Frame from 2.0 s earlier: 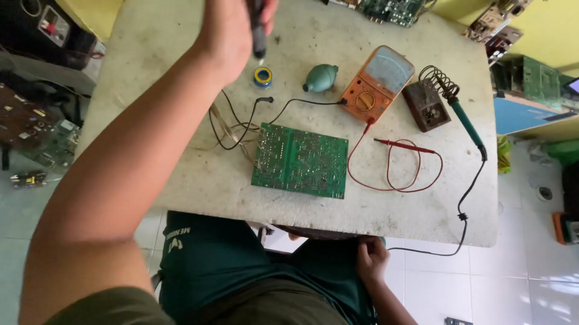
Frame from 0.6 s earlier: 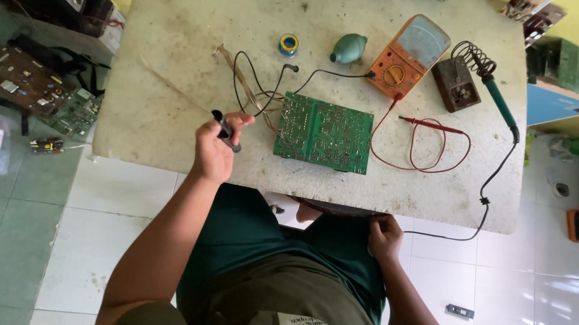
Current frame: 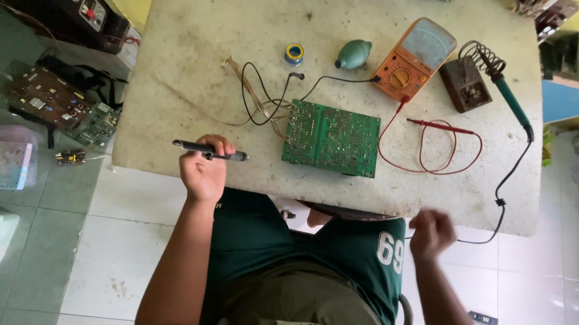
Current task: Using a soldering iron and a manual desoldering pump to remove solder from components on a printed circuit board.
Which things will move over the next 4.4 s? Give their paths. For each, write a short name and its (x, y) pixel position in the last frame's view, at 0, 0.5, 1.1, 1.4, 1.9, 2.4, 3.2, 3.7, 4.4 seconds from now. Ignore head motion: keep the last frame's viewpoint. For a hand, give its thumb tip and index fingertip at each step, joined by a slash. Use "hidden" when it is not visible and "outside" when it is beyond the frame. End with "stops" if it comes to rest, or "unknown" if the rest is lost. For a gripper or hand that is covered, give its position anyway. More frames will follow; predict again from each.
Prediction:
black and silver desoldering pump: (212, 151) (206, 160) (193, 153) (226, 155) (294, 161) (293, 154) stops
teal-handled soldering iron: (503, 87) (503, 87) (533, 96) (483, 127) (408, 174) (391, 165) (387, 161) stops
left hand: (196, 150)/(220, 155) (216, 159)/(217, 152) (197, 143)/(200, 147) (217, 150)/(219, 147) (311, 165)/(300, 150) (301, 154)/(294, 147) (302, 155)/(297, 145) stops
right hand: (424, 212)/(421, 214) (506, 137)/(492, 130) (561, 117)/(546, 110) (560, 171)/(560, 164) (417, 177)/(417, 169) (399, 172)/(405, 170) stops

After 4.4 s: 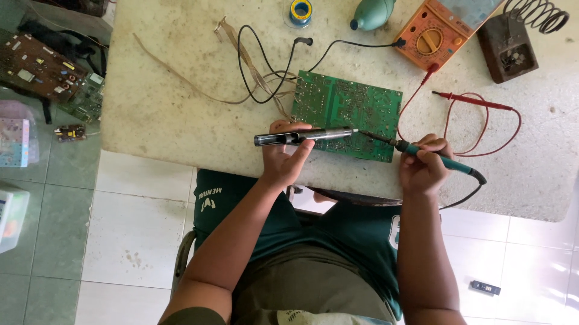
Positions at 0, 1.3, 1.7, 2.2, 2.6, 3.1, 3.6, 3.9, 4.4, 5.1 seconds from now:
black and silver desoldering pump: (305, 136) (222, 159) (229, 157) (232, 151) (219, 145) (266, 118) (273, 125) (273, 127) stops
teal-handled soldering iron: (413, 150) (414, 150) (414, 150) (414, 150) (401, 150) (394, 150) stops
left hand: (313, 142)/(309, 128) (204, 162)/(232, 160) (185, 170)/(241, 166) (230, 151)/(243, 155) (234, 144)/(231, 139) (262, 114)/(265, 105) (276, 125)/(275, 114) (275, 127)/(276, 118) (277, 129)/(278, 120) (280, 129)/(280, 120)
right hand: (419, 155)/(426, 154) (421, 155)/(427, 154) (420, 155)/(426, 153) (421, 155)/(426, 153) (408, 157)/(413, 151) (400, 156)/(409, 153) stops

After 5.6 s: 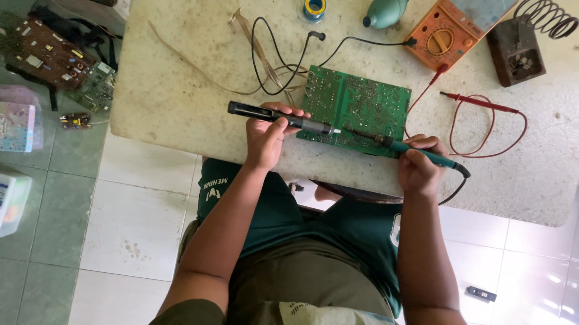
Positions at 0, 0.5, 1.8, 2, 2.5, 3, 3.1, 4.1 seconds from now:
black and silver desoldering pump: (283, 119) (218, 133) (235, 144) (231, 140) (226, 133) (274, 96) stops
teal-handled soldering iron: (399, 146) (398, 146) (400, 146) (400, 146) (402, 146) (417, 137) (416, 130) (366, 143)
left hand: (287, 116)/(289, 110) (203, 137)/(226, 134) (226, 143)/(244, 149) (244, 138)/(244, 139) (222, 127)/(227, 124) (270, 90)/(263, 86) (273, 90)/(265, 86) (268, 88)/(263, 87)
right hand: (407, 154)/(413, 150) (407, 153)/(414, 150) (409, 154)/(415, 151) (410, 154)/(416, 150) (411, 155)/(418, 151) (430, 147)/(432, 144) (427, 141)/(432, 137) (366, 154)/(376, 155)

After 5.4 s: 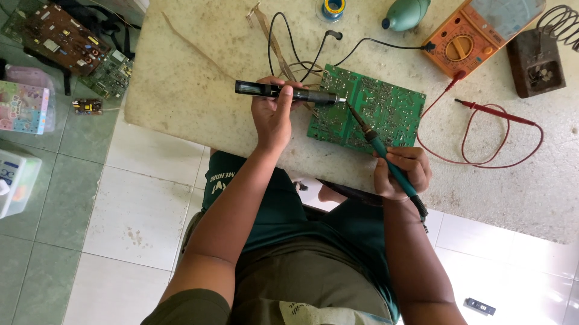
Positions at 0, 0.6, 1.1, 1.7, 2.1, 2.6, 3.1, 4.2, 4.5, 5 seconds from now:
black and silver desoldering pump: (289, 94) (288, 95) (236, 111) (245, 142) (243, 138) (223, 126) (340, 115) (339, 135) stops
teal-handled soldering iron: (377, 144) (380, 145) (384, 146) (385, 145) (384, 145) (426, 149) (444, 156) (430, 163) stops
left hand: (285, 87)/(280, 84) (281, 87)/(279, 87) (235, 107)/(227, 107) (210, 156)/(260, 150) (237, 133)/(255, 151) (237, 119)/(235, 120) (352, 123)/(337, 108) (348, 143)/(330, 132) stops
right hand: (378, 156)/(385, 157) (380, 155)/(389, 157) (388, 158)/(394, 157) (392, 159)/(397, 157) (389, 158)/(395, 157) (437, 164)/(441, 161) (456, 165)/(459, 164) (442, 172)/(449, 174) stops

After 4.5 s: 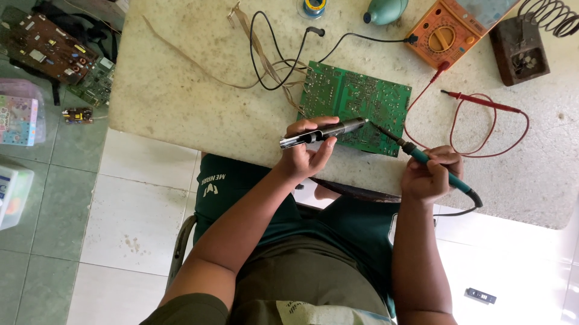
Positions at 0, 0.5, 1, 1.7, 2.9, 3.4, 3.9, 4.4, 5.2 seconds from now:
black and silver desoldering pump: (324, 132) (324, 132) (323, 133) (223, 131) (255, 133) (230, 133) (238, 131) (304, 145) (352, 115)
teal-handled soldering iron: (418, 154) (418, 154) (419, 154) (426, 152) (426, 152) (425, 151) (425, 151) (435, 149) (444, 157)
left hand: (334, 140)/(317, 129) (337, 140)/(319, 129) (332, 140)/(319, 130) (218, 134)/(208, 128) (259, 138)/(267, 146) (237, 133)/(240, 134) (253, 133)/(245, 126) (316, 149)/(310, 135) (362, 119)/(351, 104)
right hand: (431, 163)/(437, 165) (430, 164)/(436, 165) (431, 163)/(436, 164) (439, 163)/(444, 163) (439, 162)/(443, 163) (439, 161)/(444, 160) (439, 160)/(442, 160) (449, 161)/(461, 147) (455, 167)/(459, 165)

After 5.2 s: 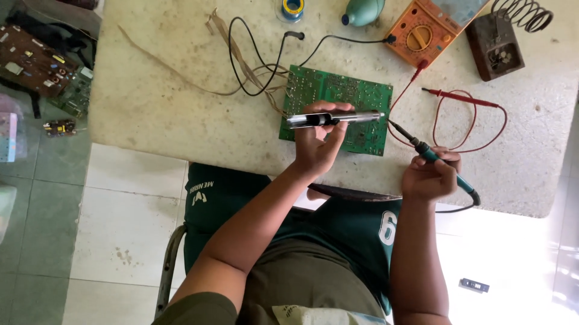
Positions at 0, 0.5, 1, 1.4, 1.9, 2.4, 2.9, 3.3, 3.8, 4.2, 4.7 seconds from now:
black and silver desoldering pump: (336, 118) (330, 118) (329, 117) (329, 117) (330, 118) (330, 117) (331, 114) (323, 113) (212, 128) (230, 135) (215, 137)
left hand: (345, 122)/(334, 107) (341, 121)/(330, 109) (341, 121)/(329, 108) (343, 121)/(331, 108) (341, 120)/(331, 110) (340, 119)/(331, 109) (340, 117)/(333, 110) (327, 112)/(321, 107) (198, 123)/(219, 123) (205, 130)/(243, 139) (206, 134)/(223, 137)
right hand: (440, 164)/(444, 161) (428, 161)/(435, 159) stops

